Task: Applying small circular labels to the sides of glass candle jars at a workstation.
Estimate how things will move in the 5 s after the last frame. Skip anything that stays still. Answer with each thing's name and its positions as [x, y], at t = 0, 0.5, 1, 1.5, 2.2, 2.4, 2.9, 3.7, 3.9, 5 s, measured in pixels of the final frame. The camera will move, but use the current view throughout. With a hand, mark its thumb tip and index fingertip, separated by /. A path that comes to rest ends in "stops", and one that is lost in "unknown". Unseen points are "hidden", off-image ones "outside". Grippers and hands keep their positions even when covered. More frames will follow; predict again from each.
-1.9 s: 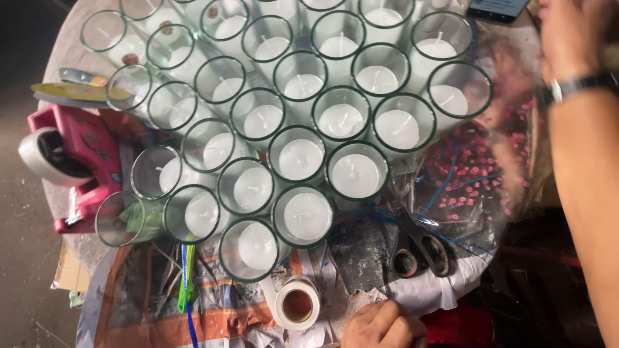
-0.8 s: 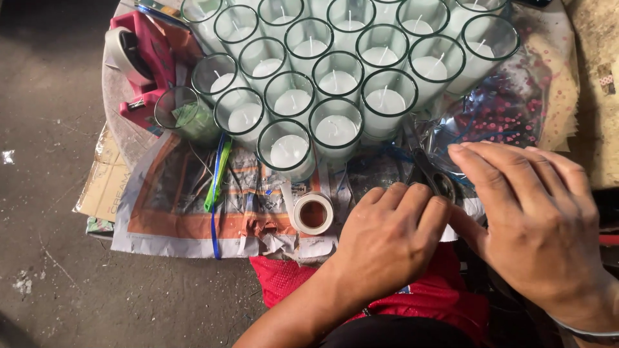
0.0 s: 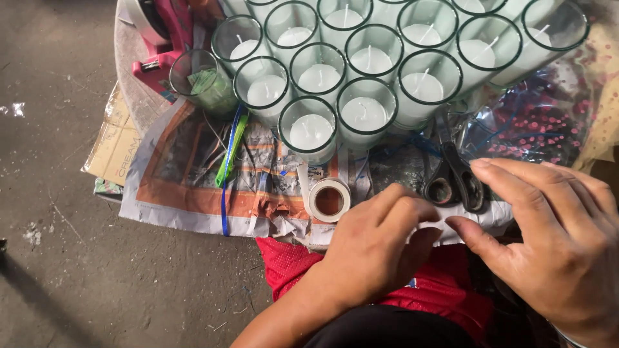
left hand: [434, 225]/[427, 220] [443, 223]/[433, 225] [402, 210]/[394, 203] [435, 222]/[423, 231] [405, 238]/[417, 223] [424, 244]/[417, 238] [426, 246]/[417, 231] [392, 270]/[405, 252] [403, 255]/[400, 247] [410, 236]/[396, 230]
right hand: [452, 205]/[480, 168] [434, 202]/[445, 160] [445, 212]/[472, 172] [432, 205]/[450, 166] [434, 235]/[463, 186] [427, 221]/[448, 181] [418, 220]/[420, 196] [427, 239]/[448, 187] [423, 235]/[448, 197] [421, 229]/[434, 195]

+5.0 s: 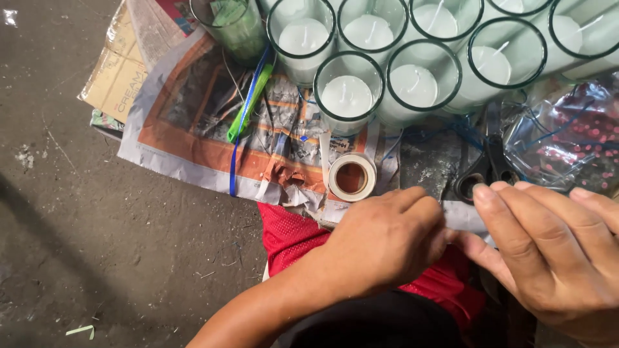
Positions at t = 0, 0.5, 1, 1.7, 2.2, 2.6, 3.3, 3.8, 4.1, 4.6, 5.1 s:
glass jar with white candle: [347, 94] [347, 94] [347, 94] [326, 109] [455, 190] [454, 179] stops
left hand: [445, 230]/[430, 221] [472, 239]/[473, 209] [390, 218]/[368, 223] [325, 145]/[308, 134] [436, 217]/[432, 206] [330, 179]/[323, 180] [246, 136]/[263, 144] [231, 3]/outside [235, 24]/[218, 23] [223, 16]/[218, 25] outside
right hand: [458, 224]/[485, 191] [477, 225]/[463, 194] [524, 235]/[515, 237] [566, 254]/[555, 245] [504, 214]/[513, 178] [549, 225]/[533, 204] [499, 244]/[506, 219] [518, 270]/[518, 245] [523, 268]/[525, 246] [531, 270]/[528, 248] [516, 252]/[520, 227]

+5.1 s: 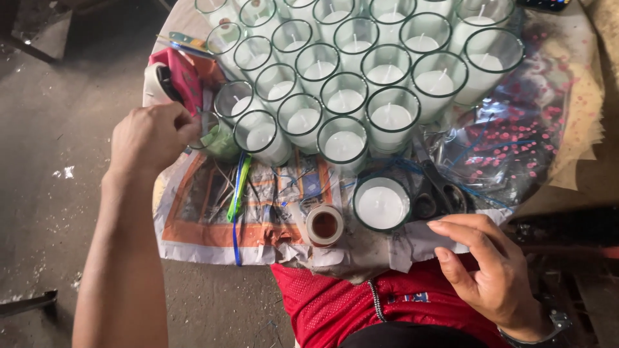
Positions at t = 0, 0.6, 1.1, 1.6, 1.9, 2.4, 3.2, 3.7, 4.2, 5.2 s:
small green label: hidden hidden [194, 117] [378, 249] [403, 242] [395, 264] [394, 263] [413, 253] [409, 265] [355, 238]
left hand: [191, 123]/[185, 134] [209, 140]/[203, 141] [182, 127]/[183, 128] [367, 256]/[363, 250] [400, 259]/[398, 252] [389, 260]/[389, 259] [396, 261]/[390, 254] [363, 247]/[367, 238] [385, 267]/[400, 275] [337, 241]/[337, 251]
right hand: [441, 249]/[437, 228] [452, 251]/[448, 232] [464, 242]/[461, 226] [398, 293]/[401, 248] [423, 262]/[416, 245] [402, 279]/[396, 256] [409, 265]/[408, 269] [430, 239]/[418, 252] [437, 259]/[402, 251] [377, 237]/[390, 166]

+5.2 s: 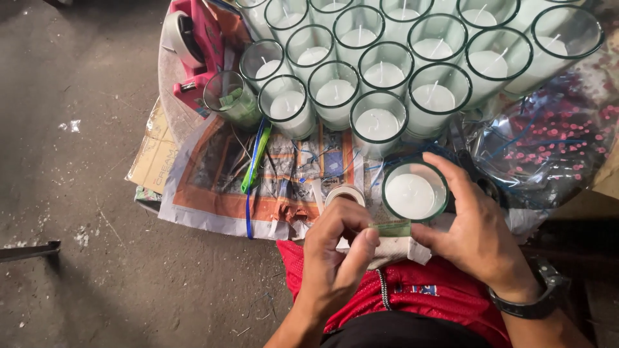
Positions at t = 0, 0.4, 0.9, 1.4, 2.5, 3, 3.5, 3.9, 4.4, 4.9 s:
glass jar with white candle: [413, 193] [428, 211] [412, 206] [418, 207] [423, 209] [420, 212] [422, 204] [412, 197] [418, 198] [427, 196]
small green label: [391, 229] [411, 225] [418, 229] [419, 232] [437, 225] [434, 226] [439, 222] [426, 223] [422, 228] [425, 228]
left hand: [371, 231]/[369, 241] [393, 226]/[387, 227] [404, 227]/[394, 238] [409, 227]/[393, 239] [193, 113]/[193, 113] [182, 69]/[166, 93] [190, 91]/[194, 110] [158, 115]/[159, 110] [398, 244]/[412, 200] [414, 229]/[425, 186]
right hand: [405, 228]/[428, 156] [472, 194]/[416, 163] [455, 224]/[421, 170] [433, 235]/[432, 169] [446, 232]/[430, 167] [445, 229]/[431, 161] [448, 228]/[434, 160] [434, 227]/[423, 160] stops

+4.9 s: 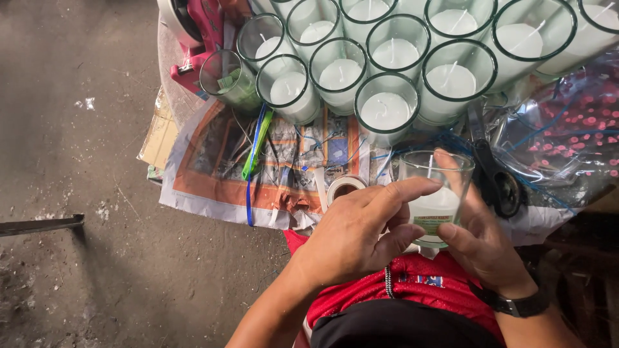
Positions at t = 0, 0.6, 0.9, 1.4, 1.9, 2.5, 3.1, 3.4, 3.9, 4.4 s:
glass jar with white candle: [432, 199] [431, 198] [446, 216] [467, 179] [481, 188] [443, 198] [440, 197] [440, 197] [440, 202] [440, 220]
small green label: [431, 226] [428, 224] [449, 249] [463, 200] [479, 212] [428, 229] [427, 229] [427, 231] [429, 236] [453, 249]
left hand: [417, 231]/[432, 186] [413, 217]/[415, 168] [428, 250]/[404, 161] [443, 272]/[414, 191] [447, 276]/[424, 200] [174, 56]/[161, 82] [175, 73]/[185, 89] [177, 87]/[184, 96] [190, 125]/[188, 124] [454, 286]/[404, 233]
right hand: [442, 225]/[437, 155] [439, 227]/[441, 154] [466, 252]/[443, 162] [478, 212]/[469, 140] [494, 223]/[479, 152] [439, 235]/[471, 155] [437, 236]/[467, 152] [438, 235]/[467, 152] [440, 243]/[454, 164] [482, 248]/[447, 181]

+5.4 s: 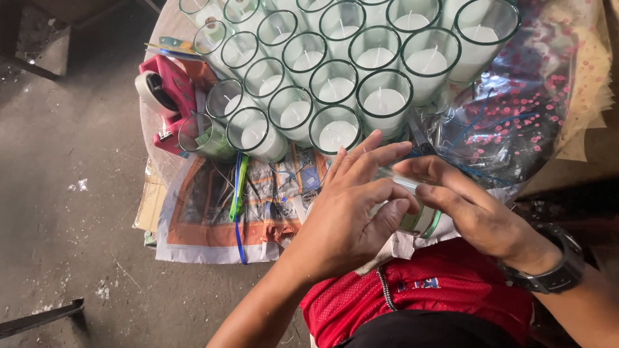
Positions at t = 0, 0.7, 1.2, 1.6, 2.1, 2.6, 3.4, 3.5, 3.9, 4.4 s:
glass jar with white candle: [401, 205] [401, 206] [398, 214] [398, 221] [398, 225] [397, 228] [401, 222] [402, 220] [400, 215] [395, 210]
small green label: [411, 220] [413, 221] [409, 224] [412, 241] [403, 248] [407, 248] [409, 241] [417, 241] [428, 241] [429, 235]
left hand: [405, 204]/[415, 214] [412, 210]/[409, 200] [406, 221]/[393, 184] [411, 244]/[384, 172] [399, 248]/[375, 169] [403, 250]/[394, 189] [401, 210]/[392, 191] [394, 213]/[377, 171] [395, 237]/[370, 167] [408, 234]/[378, 165]
right hand: [422, 187]/[397, 170] [423, 188]/[393, 178] [422, 197]/[397, 182] [428, 255]/[402, 191] [411, 261]/[401, 197] [397, 262]/[395, 205] [405, 254]/[406, 190] [414, 256]/[405, 192] [433, 216]/[405, 183] [429, 218]/[405, 179]

